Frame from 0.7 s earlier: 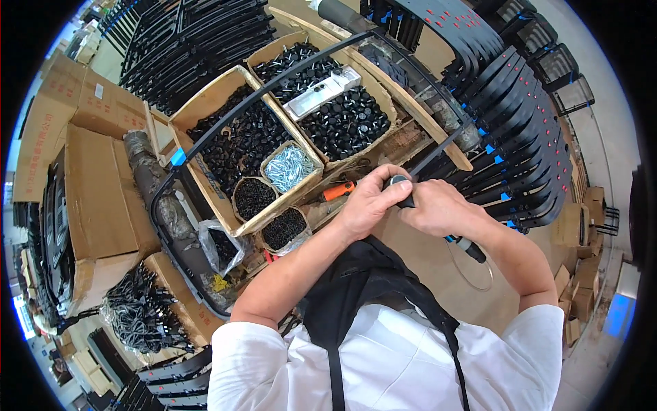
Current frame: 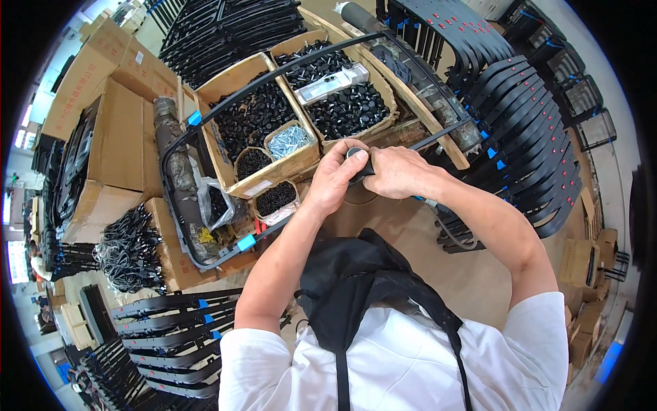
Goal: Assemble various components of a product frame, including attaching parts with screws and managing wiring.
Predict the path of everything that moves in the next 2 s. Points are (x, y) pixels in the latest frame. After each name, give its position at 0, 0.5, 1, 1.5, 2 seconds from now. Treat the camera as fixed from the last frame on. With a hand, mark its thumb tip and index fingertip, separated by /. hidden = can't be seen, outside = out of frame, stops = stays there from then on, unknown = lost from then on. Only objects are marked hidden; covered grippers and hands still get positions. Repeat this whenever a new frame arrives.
black pneumatic screwdriver: (360, 165) (359, 170) (362, 164) (252, 162) (223, 173)
left hand: (363, 154)/(367, 151) (361, 158)/(365, 154) (368, 155)/(371, 150) (231, 140)/(248, 150) (214, 152)/(221, 165)
right hand: (373, 180)/(386, 178) (370, 191)/(384, 188) (373, 187)/(382, 182) (271, 177)/(255, 145) (233, 176)/(221, 154)

